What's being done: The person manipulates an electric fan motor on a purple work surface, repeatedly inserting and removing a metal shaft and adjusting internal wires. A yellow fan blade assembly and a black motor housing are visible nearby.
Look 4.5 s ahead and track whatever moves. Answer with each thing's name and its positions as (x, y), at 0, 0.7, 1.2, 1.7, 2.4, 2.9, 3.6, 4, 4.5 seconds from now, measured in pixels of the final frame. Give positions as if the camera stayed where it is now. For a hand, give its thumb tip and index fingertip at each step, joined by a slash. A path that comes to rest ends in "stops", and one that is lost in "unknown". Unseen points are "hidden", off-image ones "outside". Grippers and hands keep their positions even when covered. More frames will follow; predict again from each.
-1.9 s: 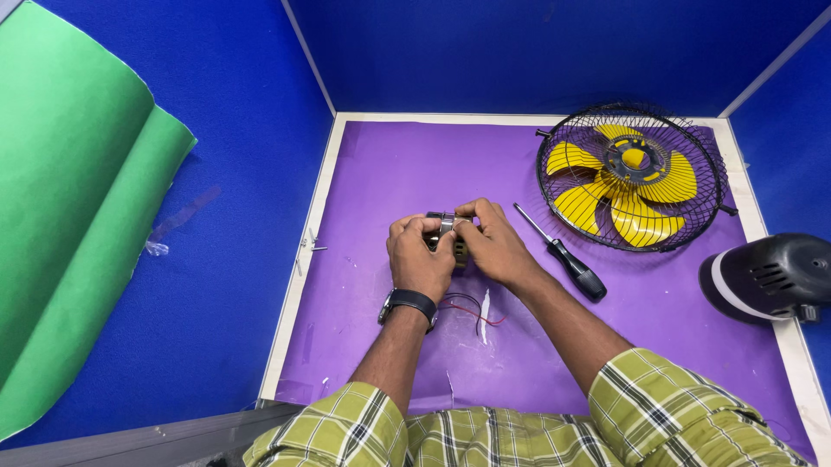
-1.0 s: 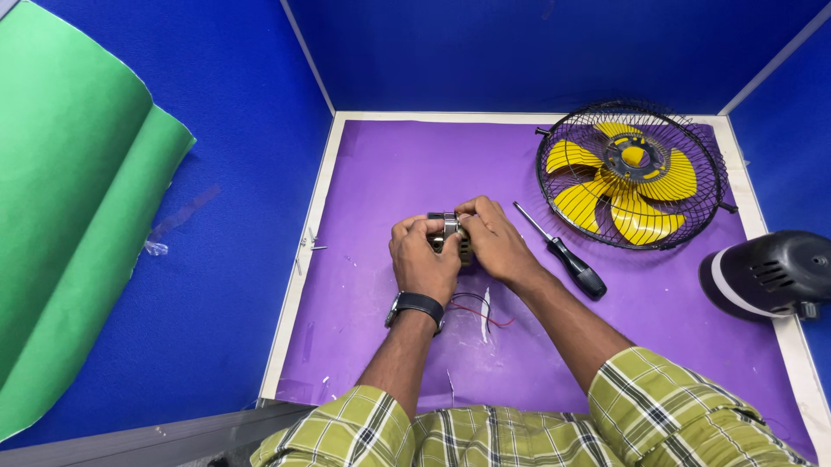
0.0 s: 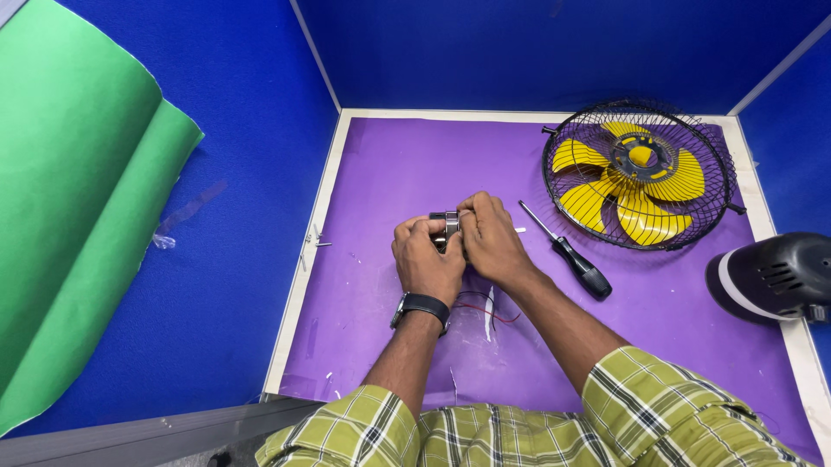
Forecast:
left hand: (459, 237)/(442, 228) (459, 233)/(444, 223) (462, 233)/(445, 223) (464, 232)/(449, 222) (477, 257)/(444, 218) stops

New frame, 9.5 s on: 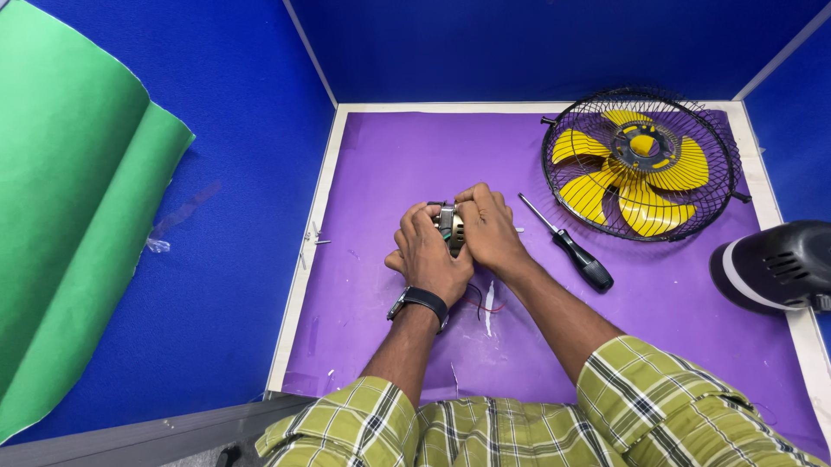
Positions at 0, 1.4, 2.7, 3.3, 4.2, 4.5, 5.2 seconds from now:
metal fan motor with wires: (449, 226) (449, 228) (452, 257) (455, 249) (457, 233) (452, 224) (427, 231)
left hand: (467, 248)/(434, 210) (470, 249)/(433, 211) (462, 257)/(413, 241) (458, 269)/(433, 235) (466, 268)/(431, 233) (456, 246)/(431, 229) (408, 226)/(419, 240)
right hand: (464, 205)/(461, 200) (461, 210)/(461, 201) (481, 246)/(478, 259) (497, 270)/(470, 240) (495, 247)/(499, 220) (492, 237)/(490, 235) (443, 218)/(445, 217)

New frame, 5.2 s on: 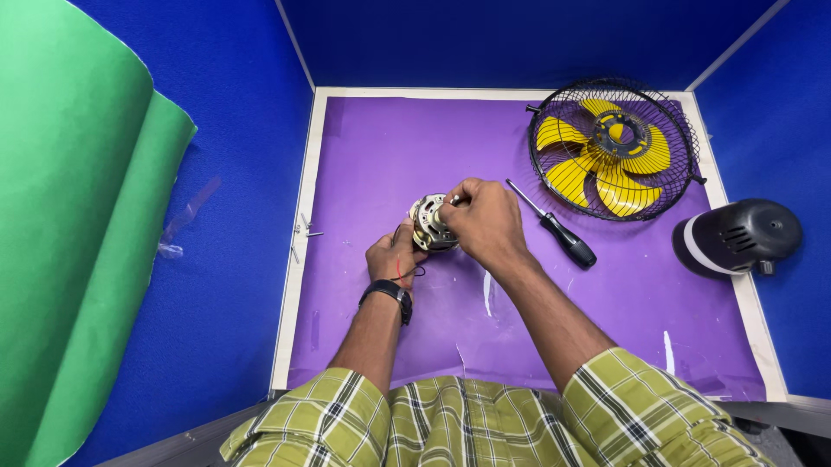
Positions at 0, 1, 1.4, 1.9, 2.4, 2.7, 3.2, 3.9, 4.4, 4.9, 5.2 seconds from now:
metal fan motor with wires: (432, 223) (417, 205) (412, 192) (415, 184) stops
left hand: (408, 216)/(418, 229) (388, 233)/(384, 233) (400, 247)/(380, 225) (340, 241)/(343, 241) (300, 242)/(305, 240) (294, 238)/(297, 235) (291, 236)/(295, 233) (293, 238)/(297, 235) (288, 244)/(293, 242) stops
right hand: (449, 210)/(450, 208) (398, 219)/(410, 185) (399, 204)/(419, 167) (364, 192)/(365, 165) (296, 224)/(299, 215) (287, 214)/(294, 212) (283, 204)/(289, 200) (280, 200)/(292, 201) (292, 182)/(289, 182) (278, 182)/(267, 176) (284, 188)/(278, 189)

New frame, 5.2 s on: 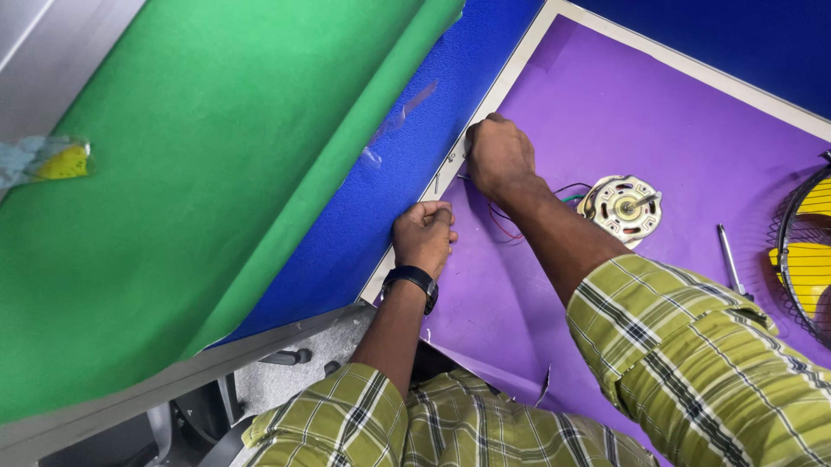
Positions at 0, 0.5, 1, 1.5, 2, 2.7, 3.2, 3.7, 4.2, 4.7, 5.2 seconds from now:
metal fan motor with wires: (622, 211) (622, 211) (622, 211) (622, 211) (622, 211) (646, 238) (671, 235) (663, 275) (662, 264) (678, 258) (672, 268)
long silver screw: hidden (467, 152) (501, 217) (606, 289) (658, 320) (669, 314) (691, 318) (728, 272) hidden hidden hidden
left hand: (448, 209)/(451, 207) (449, 201)/(454, 206) (492, 204)/(498, 217) (599, 290)/(600, 287) (656, 323)/(658, 314) (671, 279)/(625, 211) (689, 217)/(656, 243) (680, 235)/(648, 284) (669, 236)/(653, 225) (689, 304)/(675, 236) (701, 295)/(694, 232)
right hand: (479, 149)/(472, 146) (484, 172)/(481, 158) (513, 220)/(514, 227) (612, 296)/(617, 286) (672, 318)/(664, 312) (683, 308)/(673, 301) (703, 317)/(695, 303) (741, 267)/(741, 255) (705, 280)/(698, 272) (704, 285)/(697, 280) (719, 283)/(718, 272)

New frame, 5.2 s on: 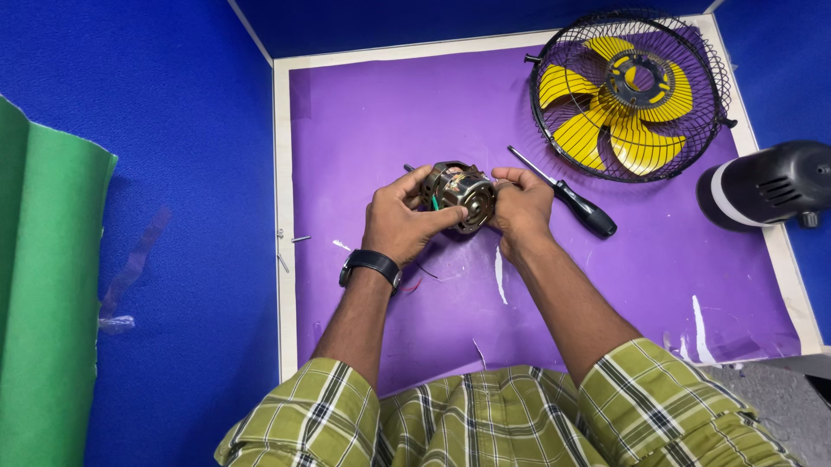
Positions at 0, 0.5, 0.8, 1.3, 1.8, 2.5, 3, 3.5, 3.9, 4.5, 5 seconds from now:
long silver screw: hidden (494, 179) (468, 181) (468, 182) hidden hidden (480, 177) (488, 192) (475, 186) (483, 182) (479, 189)
left hand: (464, 212)/(436, 166) (462, 212)/(447, 180) (465, 212)/(450, 180) (473, 218)/(454, 183) (474, 216)/(454, 185) (471, 203)/(448, 185) (476, 195)/(448, 189) (480, 214)/(458, 201) (459, 199)/(446, 189) (474, 206)/(450, 188) (461, 202)/(451, 188)
right hand: (498, 183)/(493, 175) (500, 172)/(499, 164) (475, 181)/(468, 178) (482, 189)/(475, 178) (475, 186)/(470, 173) (478, 167)/(483, 159) (487, 166)/(495, 156) (493, 181)/(496, 171) (489, 181)/(495, 172) (493, 171)/(500, 161) (490, 191)/(494, 182)

